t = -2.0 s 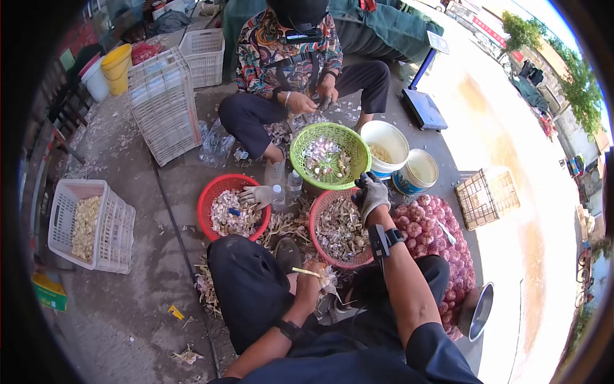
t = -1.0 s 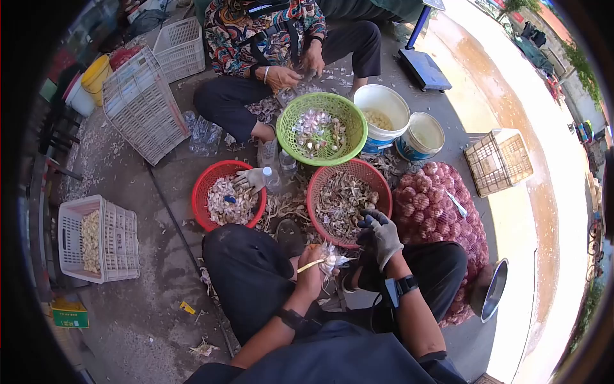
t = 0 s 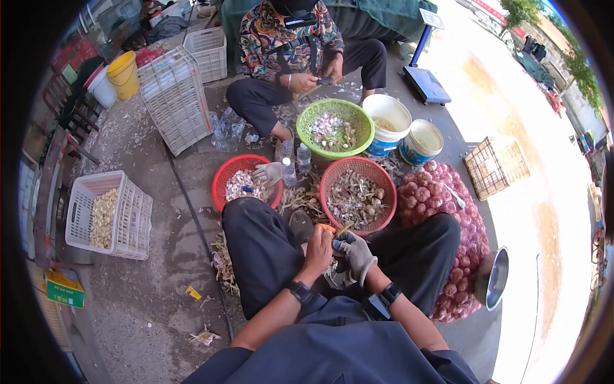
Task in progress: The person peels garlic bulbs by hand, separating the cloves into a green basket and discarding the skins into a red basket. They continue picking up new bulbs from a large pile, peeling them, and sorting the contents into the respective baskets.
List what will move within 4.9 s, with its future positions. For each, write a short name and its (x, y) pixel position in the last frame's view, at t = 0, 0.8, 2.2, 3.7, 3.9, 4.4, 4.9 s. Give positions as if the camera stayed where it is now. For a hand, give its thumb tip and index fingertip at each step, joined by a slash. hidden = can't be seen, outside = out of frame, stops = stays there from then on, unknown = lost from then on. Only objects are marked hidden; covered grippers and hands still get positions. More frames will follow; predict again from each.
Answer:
left hand: (327, 231)/(331, 230) (330, 231)/(335, 233) (323, 224)/(331, 228) (323, 225)/(331, 227) (323, 225)/(332, 226) (312, 221)/(321, 222) (317, 224)/(320, 223)
right hand: (333, 242)/(333, 241) (339, 240)/(335, 242) (331, 239)/(332, 235) (332, 238)/(332, 236) (340, 231)/(336, 236) (362, 212)/(354, 212) (357, 155)/(355, 156)

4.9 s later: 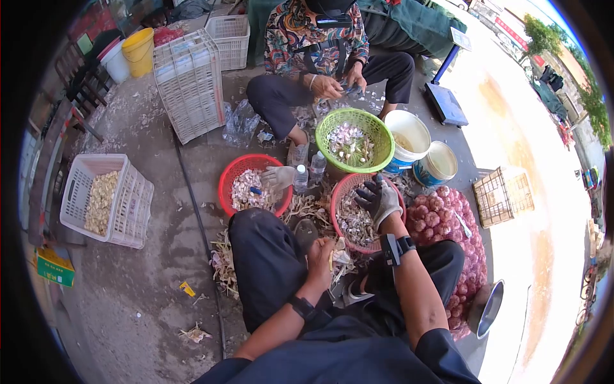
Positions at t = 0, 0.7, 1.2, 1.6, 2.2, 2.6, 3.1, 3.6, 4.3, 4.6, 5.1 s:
garlic bulb with long stalk: (339, 254) (338, 264) (341, 262) (337, 255) (343, 264) (346, 265) (349, 266) (347, 265) (351, 259) (344, 256) (337, 252)
left hand: (329, 243)/(332, 243) (333, 247)/(341, 249) (333, 244)/(340, 244) (328, 242)/(333, 239) (340, 251)/(346, 251) (343, 253)/(348, 252) (350, 252)/(351, 260) (347, 248)/(350, 257) (342, 243)/(351, 252) (333, 243)/(340, 247) (325, 241)/(331, 243)
right hand: (378, 176)/(375, 175) (341, 266)/(342, 256) (363, 254)/(351, 258) (352, 258)/(349, 253) (344, 264)/(343, 260) (350, 256)/(349, 253) (357, 254)/(353, 253) (357, 251)/(353, 252) (383, 242)/(372, 245) (387, 188)/(379, 185) (363, 217)/(361, 211)

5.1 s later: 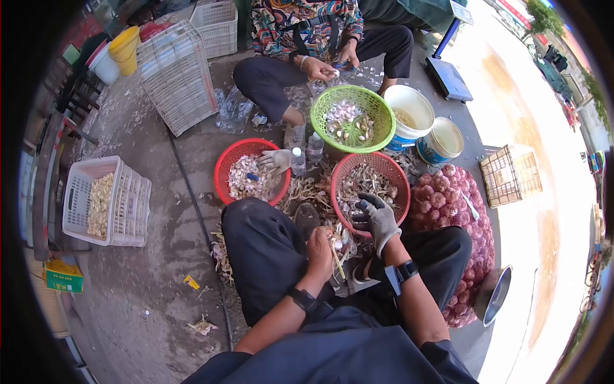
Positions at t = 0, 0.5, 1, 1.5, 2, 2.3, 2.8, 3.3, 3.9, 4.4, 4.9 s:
garlic bulb with long stalk: (336, 240) (348, 244) (348, 244) (345, 247) (340, 243) (344, 249) (336, 248) (339, 245) (329, 235) (327, 231) (340, 238)
left hand: (322, 230)/(329, 231) (327, 231)/(336, 234) (336, 238)/(346, 236) (343, 238)/(348, 248) (343, 241)/(344, 248) (342, 241)/(350, 252) (334, 236)/(342, 246) (336, 236)/(343, 246) (323, 228)/(331, 241) (322, 225)/(331, 233) (337, 234)/(344, 233)
right hand: (362, 202)/(360, 195) (354, 243)/(352, 234) (360, 247)/(358, 240) (354, 257)/(354, 242) (351, 248)/(351, 240) (366, 236)/(353, 237) (342, 256)/(341, 246) (352, 242)/(348, 240) (383, 199)/(374, 195) (378, 165)/(378, 159) (350, 250)/(353, 233)

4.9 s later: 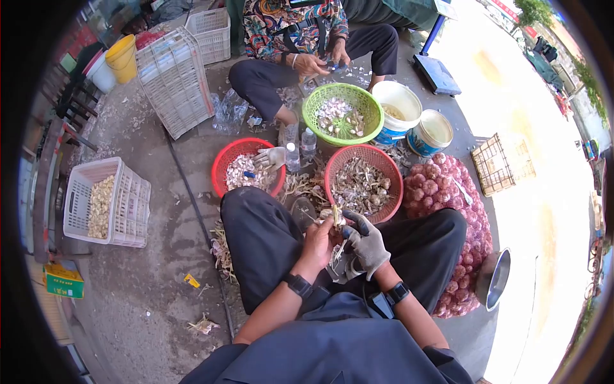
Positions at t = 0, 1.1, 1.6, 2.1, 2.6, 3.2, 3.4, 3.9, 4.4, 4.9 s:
garlic bulb with long stalk: (334, 219) (331, 221) (338, 219) (334, 217) (329, 214) (325, 221) (325, 222) (339, 230) (355, 212) (346, 168)
left hand: (331, 216)/(338, 215) (335, 217)/(338, 216) (339, 215)/(342, 215) (332, 210)/(334, 210) (336, 212)/(335, 210) (317, 210)/(323, 215) (319, 212)/(326, 213) (333, 216)/(340, 228) (219, 152)/(226, 146) (222, 180)/(224, 174)
right hand: (344, 229)/(346, 214) (344, 222)/(345, 215) (369, 205)/(354, 212) (361, 131)/(366, 127) (341, 218)/(342, 215) (346, 230)/(338, 225) (330, 235)/(332, 228) (342, 230)/(343, 221) (361, 215)/(361, 214) (350, 170)/(350, 168)

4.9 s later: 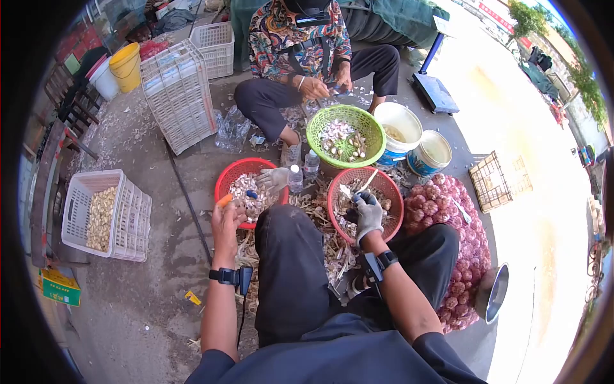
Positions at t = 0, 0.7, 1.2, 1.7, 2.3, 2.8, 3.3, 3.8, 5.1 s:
brown-skinned garlic bulb: hidden hidden (387, 222) (379, 214) (380, 216) (370, 254) (373, 258) (370, 255) (378, 255)
left hand: (230, 203)/(232, 197) (505, 328)/(516, 306) (405, 177)/(412, 166) (357, 144)/(354, 145) (384, 227)/(376, 212) (380, 269)/(371, 244) (378, 260)/(379, 252) (375, 256)/(373, 247) (367, 255)/(369, 247)
right hand: (356, 195)/(355, 193) (353, 221)/(352, 219) (384, 224)/(386, 219) (371, 217)/(379, 215) (377, 230)/(388, 205) (381, 251)/(380, 251) (388, 256)/(384, 260) (386, 257)/(383, 260) (395, 259)/(387, 258)

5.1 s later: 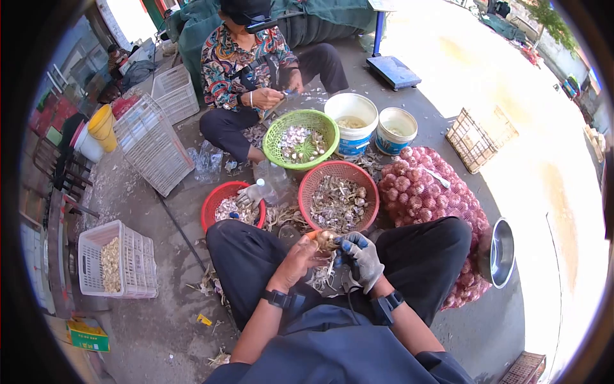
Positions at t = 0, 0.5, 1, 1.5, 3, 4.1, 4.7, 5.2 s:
brown-skinned garlic bulb: (327, 241) (304, 241) (320, 252) (327, 247) (325, 242) (330, 246) (341, 244) (332, 236)
left hand: (312, 243)/(320, 235) (290, 231)/(303, 232) (309, 243)/(314, 241) (321, 249)/(314, 246) (323, 250)/(314, 254) (320, 250)/(322, 255) (320, 259)/(318, 264) (326, 253)/(322, 241)
right hand: (343, 242)/(339, 243) (327, 262)/(327, 257) (318, 264)/(320, 241) (326, 255)/(333, 234) (324, 251)/(329, 232) (332, 244)/(330, 233) (353, 234)/(338, 237) (342, 237)/(339, 225)

